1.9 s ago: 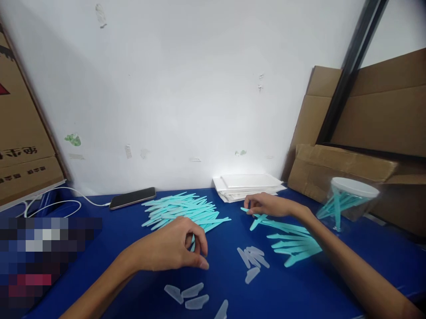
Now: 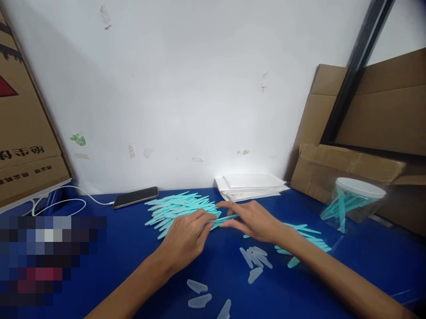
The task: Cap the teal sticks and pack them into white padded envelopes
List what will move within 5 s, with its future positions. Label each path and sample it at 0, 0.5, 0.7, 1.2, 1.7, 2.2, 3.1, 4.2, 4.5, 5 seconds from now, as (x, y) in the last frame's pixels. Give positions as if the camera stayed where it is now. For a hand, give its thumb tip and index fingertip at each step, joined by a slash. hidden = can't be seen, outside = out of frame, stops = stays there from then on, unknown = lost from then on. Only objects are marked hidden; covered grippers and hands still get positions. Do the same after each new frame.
teal stick: (248, 236) (248, 236) (258, 229) (230, 211) (226, 216) (218, 224) hidden hidden hidden hidden
teal stick: hidden hidden hidden hidden hidden (287, 226) (279, 225) (234, 209) (220, 214) (221, 215)
clear plastic cap: (197, 286) (197, 286) (197, 286) (200, 286) (200, 216) (211, 226) hidden hidden hidden hidden
clear plastic cap: (200, 300) (200, 300) (200, 300) (200, 300) (200, 300) (200, 300) (200, 300) (210, 227) (207, 217) (210, 218)
left hand: (210, 223)/(217, 220) (187, 209)/(188, 212) (190, 210)/(191, 211) (204, 300)/(201, 283) (201, 216)/(201, 217) (211, 226)/(214, 227) (190, 210)/(189, 215) (214, 230)/(214, 234) (206, 217)/(210, 217) (211, 219)/(213, 219)
right hand: (225, 224)/(217, 207) (257, 235)/(252, 226) (253, 234)/(255, 231) (236, 212)/(234, 213) (229, 217)/(224, 215) (225, 225)/(220, 222) (274, 226)/(270, 216) (234, 210)/(230, 210) (230, 220)/(218, 217) (229, 221)/(222, 220)

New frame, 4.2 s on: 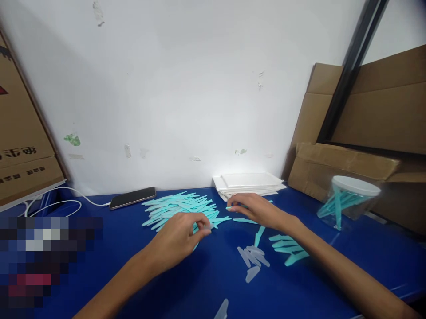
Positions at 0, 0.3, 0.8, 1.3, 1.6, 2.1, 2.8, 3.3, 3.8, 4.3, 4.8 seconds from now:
teal stick: (232, 208) (217, 214) (218, 215) (218, 215) (218, 216) (220, 212) (207, 204) (202, 218) stops
teal stick: (246, 221) (246, 221) (246, 221) (246, 221) (246, 221) (246, 221) (246, 221) (248, 222) (233, 218) (225, 210) (221, 211)
clear plastic cap: (207, 227) (204, 217) (207, 218) (207, 218) (209, 220) (208, 216) hidden hidden hidden hidden hidden
clear plastic cap: (222, 309) (222, 309) (222, 309) (222, 309) (222, 309) (222, 309) (222, 309) (222, 309) (221, 309) (205, 269) (211, 239)
left hand: (210, 230)/(211, 234) (203, 217)/(207, 217) (208, 219)/(211, 219) (209, 217)/(212, 220) (212, 220)/(215, 223) (210, 218)/(213, 220) (195, 208)/(195, 211) (180, 209)/(179, 213) (226, 290)/(219, 270) (216, 259)/(218, 263) (211, 240)/(210, 242)
right hand: (232, 210)/(227, 209) (227, 220)/(215, 217) (226, 221)/(220, 220) (226, 218)/(221, 217) (226, 219)/(220, 218) (224, 219)/(223, 213) (232, 209)/(230, 201) (242, 220)/(241, 220) (239, 220)/(238, 221) (230, 212)/(224, 210) (230, 213)/(220, 209)

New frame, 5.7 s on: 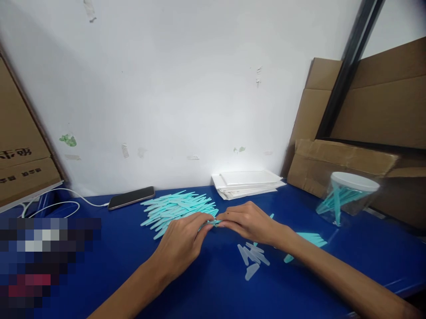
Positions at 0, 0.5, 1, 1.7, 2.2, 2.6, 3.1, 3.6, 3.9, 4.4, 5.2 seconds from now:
teal stick: (258, 235) (258, 235) (243, 219) (221, 207) (220, 209) (219, 213) (219, 211) (217, 211) (218, 212) (218, 218) (215, 215)
clear plastic cap: (243, 254) (243, 254) (243, 254) (230, 244) (208, 221) (208, 214) (208, 212) (206, 210) (207, 210) (211, 220) (204, 218)
left hand: (209, 226)/(214, 223) (181, 208)/(182, 210) (216, 238)/(223, 225) (219, 244)/(219, 247) (205, 223)/(208, 227) (204, 214)/(209, 212) (205, 213)/(208, 211) (206, 211)/(207, 210) (207, 211)/(206, 210) (213, 219)/(213, 219) (203, 218)/(207, 217)
right hand: (221, 227)/(215, 221) (250, 224)/(242, 216) (245, 224)/(247, 220) (231, 205)/(228, 207) (227, 210)/(229, 215) (227, 213)/(227, 216) (227, 212)/(227, 216) (226, 213)/(229, 219) (226, 214)/(230, 220) (222, 222)/(227, 227) (226, 213)/(232, 219)

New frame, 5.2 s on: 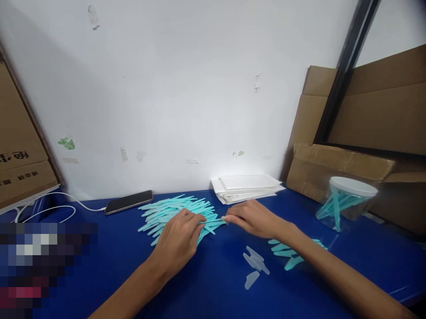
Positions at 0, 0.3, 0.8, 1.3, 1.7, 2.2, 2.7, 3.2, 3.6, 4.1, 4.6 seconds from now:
teal stick: (214, 222) (205, 221) (206, 223) (209, 227) (221, 213) (193, 191) hidden hidden hidden hidden hidden
bunch of teal sticks: (288, 253) (288, 253) (288, 253) (288, 253) (288, 253) (288, 253) (288, 253) (288, 253) (288, 253) (300, 252) (250, 221)
left hand: (201, 223)/(206, 223) (194, 220)/(200, 222) (194, 222)/(200, 223) (197, 226)/(204, 226) (203, 218)/(208, 215) (180, 202)/(183, 198) (178, 212)/(178, 216) (187, 212)/(186, 211) (236, 277)/(247, 250) (247, 290)/(266, 269) (219, 254)/(237, 253)
right hand: (226, 218)/(231, 224) (236, 203)/(241, 212) (226, 229)/(227, 218) (221, 231)/(223, 226) (227, 206)/(233, 216) (226, 210)/(226, 215) (217, 226)/(208, 205) (221, 218)/(210, 210) (233, 203)/(228, 205) (307, 253)/(288, 232) (254, 228)/(254, 221)

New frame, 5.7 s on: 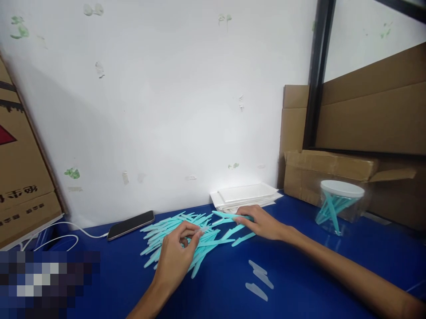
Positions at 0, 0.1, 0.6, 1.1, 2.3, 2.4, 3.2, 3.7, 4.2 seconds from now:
teal stick: (231, 216) (231, 218) (226, 223) (224, 227) (223, 229) (223, 229) (224, 229) (222, 228) (220, 236)
clear plastic cap: (199, 233) (201, 233) (199, 225) (201, 230) (206, 229) (206, 231) (208, 231) (207, 229) (209, 238)
left hand: (202, 230)/(200, 234) (202, 230)/(201, 234) (199, 231)/(202, 221) (201, 233)/(203, 228) (203, 237)/(212, 225) (203, 236)/(211, 225) (205, 233)/(208, 227) (204, 230)/(206, 226) (213, 241)/(214, 234)
right hand: (236, 219)/(240, 226) (235, 221)/(238, 229) (234, 226)/(236, 233) (233, 228)/(232, 235) (232, 229)/(233, 236) (231, 229)/(233, 237) (232, 226)/(233, 236) (233, 224)/(233, 234) (230, 234)/(229, 242)

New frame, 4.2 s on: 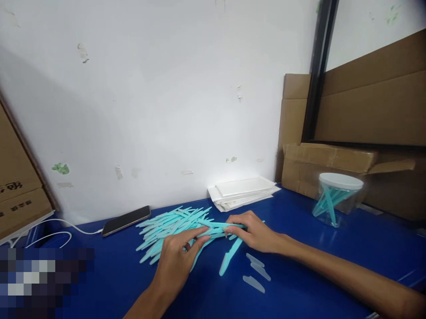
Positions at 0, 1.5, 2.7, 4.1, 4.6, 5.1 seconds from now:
teal stick: hidden (231, 202) (222, 222) (219, 237) hidden hidden
teal stick: hidden hidden hidden hidden (230, 216) (240, 219)
clear plastic cap: (254, 284) (254, 284) (190, 223) (207, 240) hidden hidden
left hand: (209, 236)/(210, 228) (223, 267)/(237, 258) (197, 220)/(194, 221) (212, 239)/(217, 238) (172, 221)/(174, 221) (182, 225)/(181, 226)
right hand: (226, 228)/(225, 236) (233, 204)/(234, 212) (229, 224)/(233, 232) (228, 235)/(231, 244) (234, 207)/(238, 216) (245, 246)/(249, 245)

